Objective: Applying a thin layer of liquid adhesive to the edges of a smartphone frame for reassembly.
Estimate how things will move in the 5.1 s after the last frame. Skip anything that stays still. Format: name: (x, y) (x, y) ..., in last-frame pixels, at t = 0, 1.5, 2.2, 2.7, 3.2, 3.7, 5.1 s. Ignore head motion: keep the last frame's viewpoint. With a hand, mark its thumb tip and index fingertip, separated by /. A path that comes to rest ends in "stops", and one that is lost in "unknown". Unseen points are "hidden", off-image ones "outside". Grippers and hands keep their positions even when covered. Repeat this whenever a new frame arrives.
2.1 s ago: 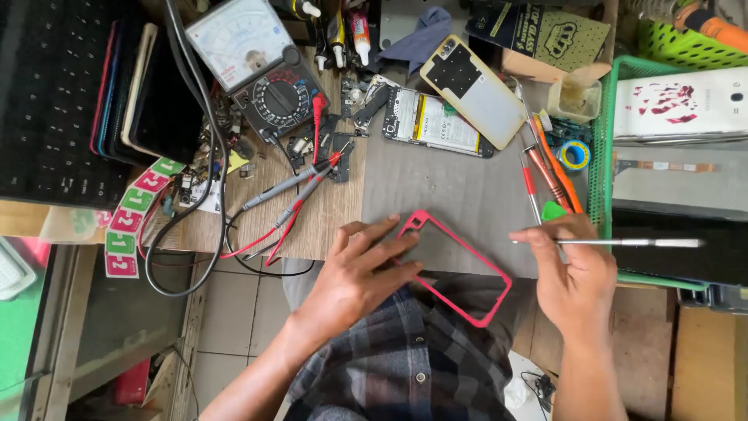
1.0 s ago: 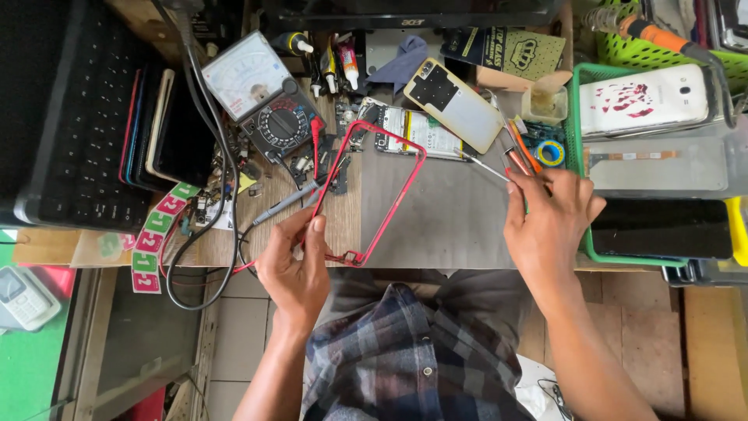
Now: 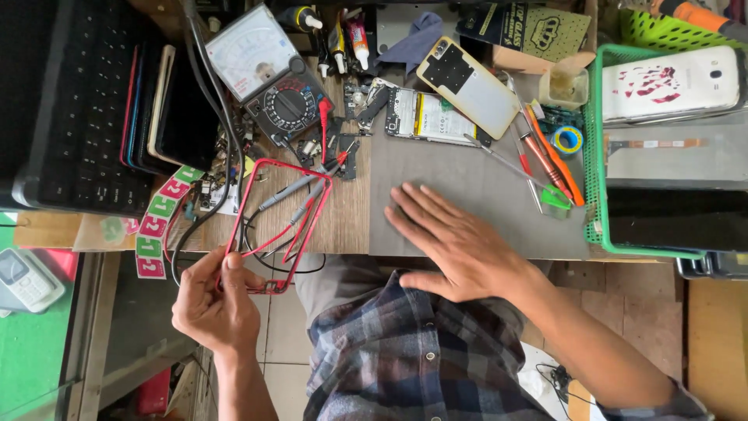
pink smartphone frame: (276, 226) (319, 209) (312, 207) (316, 204) (306, 200) (335, 191) (309, 194)
left hand: (231, 255)/(225, 253) (274, 240)/(267, 236) (273, 233)/(268, 229) (275, 234)/(270, 228) (263, 232)/(257, 227) (289, 220)/(281, 216) (264, 211)/(263, 208)
right hand: (399, 284)/(386, 209) (429, 238)/(431, 173) (452, 258)/(441, 205) (425, 241)/(417, 178) (388, 297)/(370, 226) (437, 342)/(425, 262) (419, 287)/(390, 261)

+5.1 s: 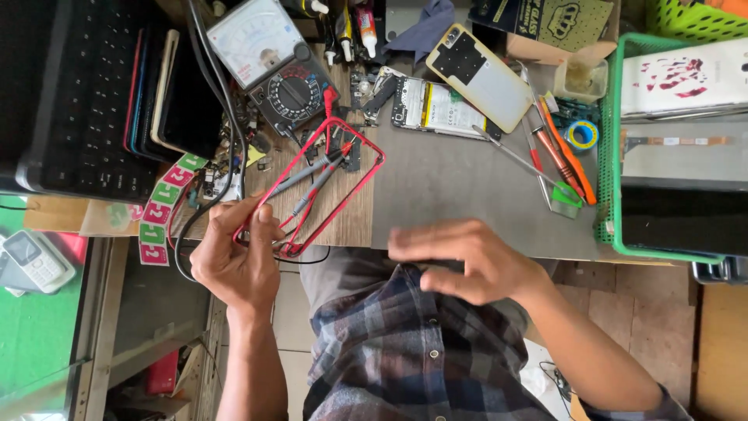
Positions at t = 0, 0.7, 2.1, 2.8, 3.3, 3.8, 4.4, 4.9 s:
pink smartphone frame: (310, 187) (369, 182) (449, 205) stops
yellow T-7000 glue tube: (302, 2) (302, 2) (302, 2) (302, 2) (302, 2) (302, 2) outside (346, 27)
left hand: (264, 205)/(263, 201) (327, 190)/(327, 182) (450, 275)/(470, 214) (504, 349)/(517, 281) (513, 393)/(521, 318) (354, 182)/(424, 183) (312, 19)/(312, 19) (361, 45)/(366, 41)
right hand: (420, 285)/(391, 258) (430, 336)/(410, 266) (567, 229)/(529, 194) (682, 313)/(712, 275) (566, 384)/(534, 307) (427, 300)/(443, 273) (526, 199)/(523, 204) (531, 198)/(517, 206)

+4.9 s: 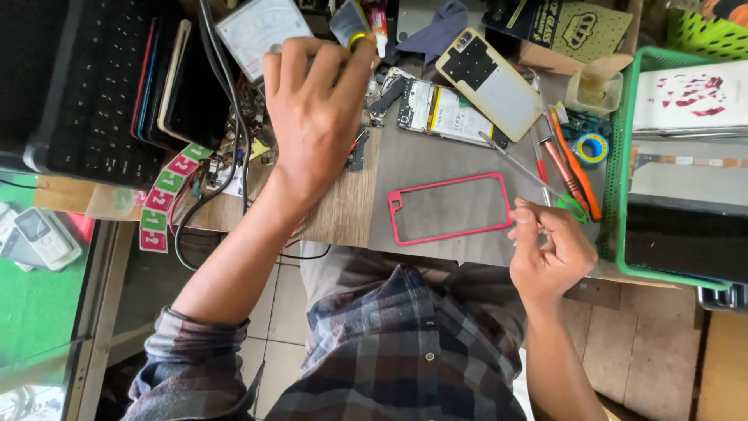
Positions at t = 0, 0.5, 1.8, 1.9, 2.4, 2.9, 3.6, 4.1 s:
yellow T-7000 glue tube: (349, 23) (524, 280) (559, 307) (559, 305) (641, 271) (549, 256) (516, 247) (549, 283)
small white glue cap: hidden hidden (470, 323) (463, 316) (399, 188) (405, 140) stops
left hand: (365, 42)/(371, 38) (468, 325)/(463, 309) (472, 312)/(460, 348) (478, 326)/(467, 314) (415, 196)/(406, 189) (481, 262)/(477, 245) (428, 252)/(422, 237) (405, 262)/(410, 262)
right hand: (532, 207)/(518, 215) (542, 307)/(486, 260) (536, 296)/(508, 300) (536, 292)/(509, 295) (652, 249)/(609, 247) (549, 228)/(534, 238) (553, 225)/(501, 228) (565, 261)/(524, 259)

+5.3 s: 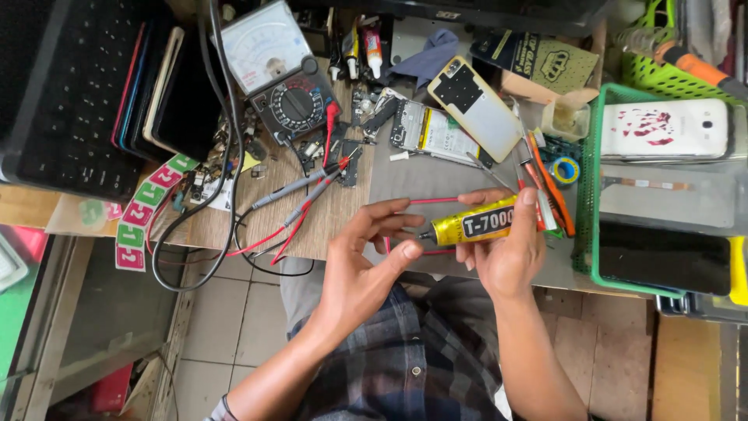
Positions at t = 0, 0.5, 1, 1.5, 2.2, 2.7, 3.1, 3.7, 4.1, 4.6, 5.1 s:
yellow T-7000 glue tube: (487, 221) (481, 237) (473, 202) (441, 178) (435, 179) (436, 179) (437, 180) (442, 180) (444, 181) (448, 182) (453, 182)
left hand: (423, 245)/(406, 202) (456, 272)/(440, 243) (388, 243)/(363, 203) (395, 249)/(379, 225) (393, 248)/(378, 224) (394, 248)/(379, 224) (394, 248)/(380, 224) stops
right hand: (535, 195)/(465, 199) (511, 204)/(481, 186) (495, 181)/(464, 181) (455, 151)/(423, 175) (447, 154)/(419, 179) (447, 155)/(421, 178) (447, 154)/(421, 177) (451, 154)/(425, 177) (454, 156)/(428, 179) (458, 156)/(432, 179) (461, 157)/(437, 179)

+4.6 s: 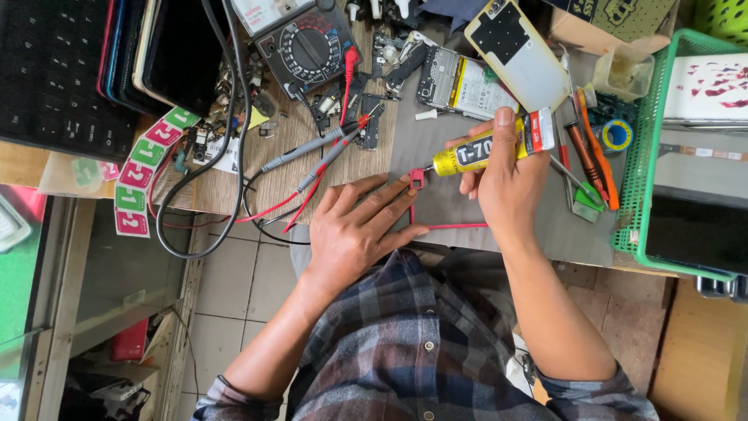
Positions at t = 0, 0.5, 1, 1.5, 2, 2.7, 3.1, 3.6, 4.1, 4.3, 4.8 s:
yellow T-7000 glue tube: (491, 146) (496, 147) (502, 147) (507, 146) (513, 146) (518, 148) (508, 146) (513, 147) (520, 146) (521, 146) (526, 147)
right hand: (507, 116)/(470, 143) (511, 117)/(475, 143) (517, 117)/(480, 141) (521, 118)/(484, 141) (531, 118)/(491, 141) (536, 120)/(496, 142) (525, 115)/(487, 141) (530, 116)/(491, 142) (537, 117)/(497, 141) (538, 116)/(498, 140) (544, 116)/(502, 140)

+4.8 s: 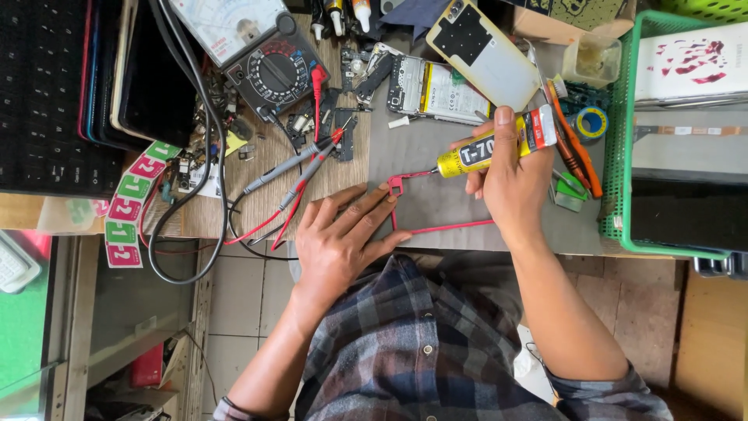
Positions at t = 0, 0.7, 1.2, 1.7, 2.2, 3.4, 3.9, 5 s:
yellow T-7000 glue tube: (494, 146) (501, 146) (507, 147) (513, 147) (510, 147) (529, 146) (537, 146) (555, 146)
right hand: (505, 115)/(472, 142) (510, 115)/(476, 139) (516, 116)/(482, 140) (522, 110)/(488, 136) (516, 111)/(485, 136) (542, 112)/(507, 138) (548, 112)/(513, 137) (569, 116)/(532, 140)

